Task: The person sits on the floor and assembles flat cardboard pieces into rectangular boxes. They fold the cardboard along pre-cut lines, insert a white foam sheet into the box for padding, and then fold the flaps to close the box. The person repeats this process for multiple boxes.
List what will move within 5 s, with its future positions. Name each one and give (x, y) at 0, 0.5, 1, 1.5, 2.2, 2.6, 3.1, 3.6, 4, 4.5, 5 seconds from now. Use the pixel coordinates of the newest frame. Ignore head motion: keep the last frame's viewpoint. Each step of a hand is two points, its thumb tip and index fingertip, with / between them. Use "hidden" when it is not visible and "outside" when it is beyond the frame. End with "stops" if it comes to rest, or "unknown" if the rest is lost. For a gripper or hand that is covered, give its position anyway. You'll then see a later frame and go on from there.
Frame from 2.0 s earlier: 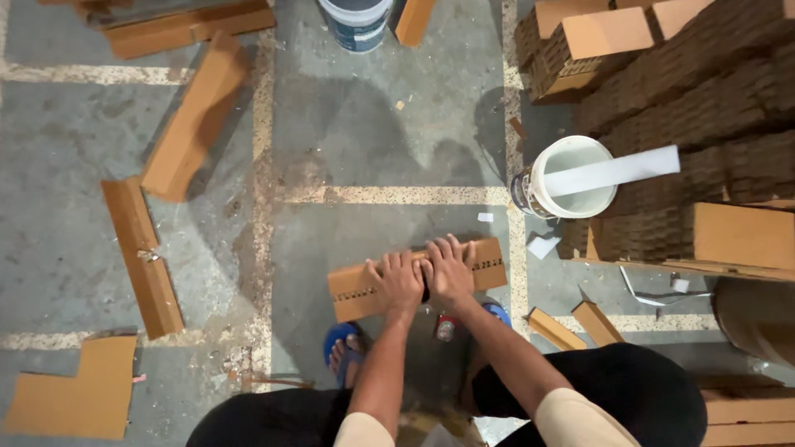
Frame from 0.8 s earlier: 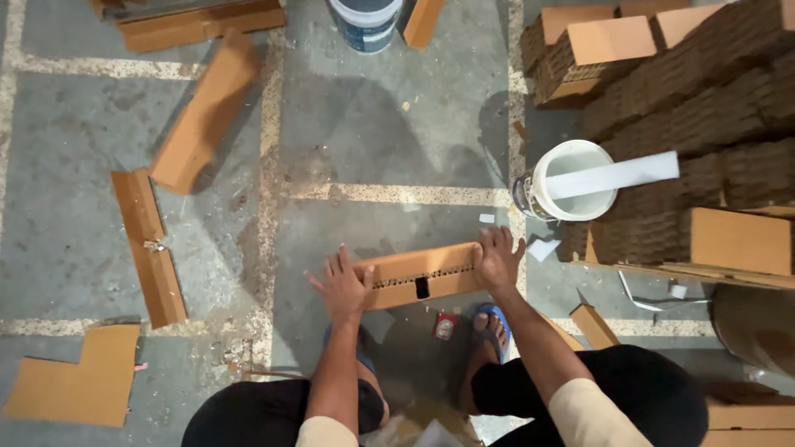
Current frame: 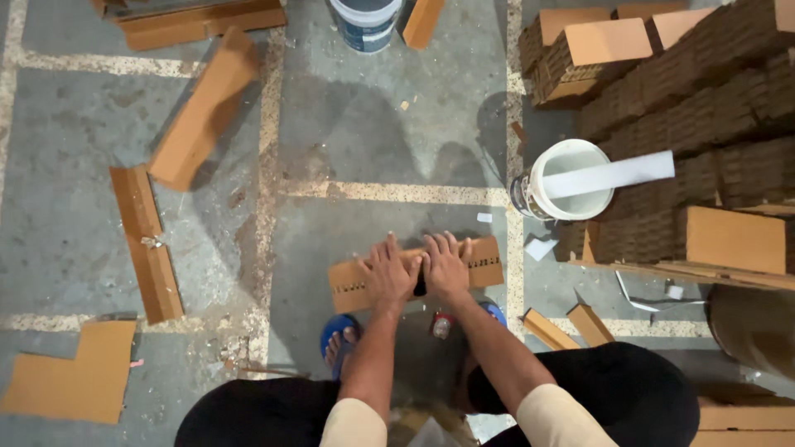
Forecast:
left hand: (417, 260)/(388, 236) (362, 270)/(341, 257) (311, 265)/(309, 263) (312, 277)/(326, 279) (404, 302)/(401, 250) (404, 300)/(400, 247) (364, 304)/(354, 250) (385, 280)/(364, 239) (409, 267)/(400, 253) (374, 252)/(358, 248) (359, 247)/(344, 248)
right hand: (426, 257)/(429, 240) (468, 250)/(478, 238) (496, 235)/(494, 243) (509, 253)/(504, 261) (435, 299)/(437, 248) (434, 298)/(439, 245) (464, 297)/(470, 247) (453, 288)/(467, 239) (416, 273)/(422, 252) (453, 255)/(461, 234) (476, 254)/(486, 242)

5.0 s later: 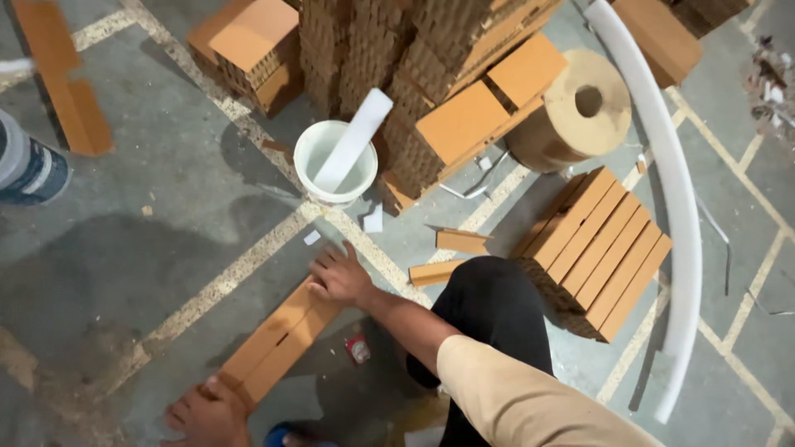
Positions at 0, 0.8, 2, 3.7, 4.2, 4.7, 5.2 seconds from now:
folded cardboard box: (278, 341) (281, 343) (272, 370) (265, 359) (473, 227) (751, 259) (643, 275)
left hand: (213, 382)/(202, 396) (287, 327)/(259, 320) (272, 344)/(259, 342) (162, 434)/outside (214, 337)/(190, 349) (337, 213)/(312, 204) (312, 247)/(287, 228)
right hand: (314, 288)/(316, 268) (290, 325)/(284, 306) (275, 340)/(276, 322) (308, 332)/(265, 314) (509, 230)/(498, 194) (724, 280)/(784, 286) (616, 296)/(643, 305)

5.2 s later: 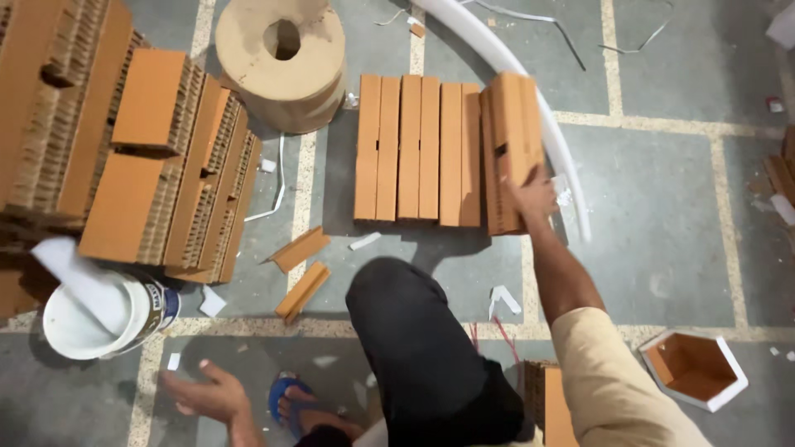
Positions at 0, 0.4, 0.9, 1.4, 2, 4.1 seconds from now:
folded cardboard box: (513, 151) (488, 187) (509, 202) (550, 189) (565, 204) hidden
stack of folded cardboard boxes: (419, 149) (419, 149) (432, 157) (474, 156) (486, 189) hidden
left hand: (209, 357)/(168, 366) (315, 283)/(290, 262) (378, 228)/(356, 204) (422, 206)/(406, 188) (371, 215)/(367, 217) (354, 235)/(330, 226)
right hand: (505, 181)/(533, 169) (476, 238)/(509, 211) (503, 255)/(533, 242) (538, 229)/(572, 223) (483, 282)/(506, 255) (322, 45)/(326, 13)

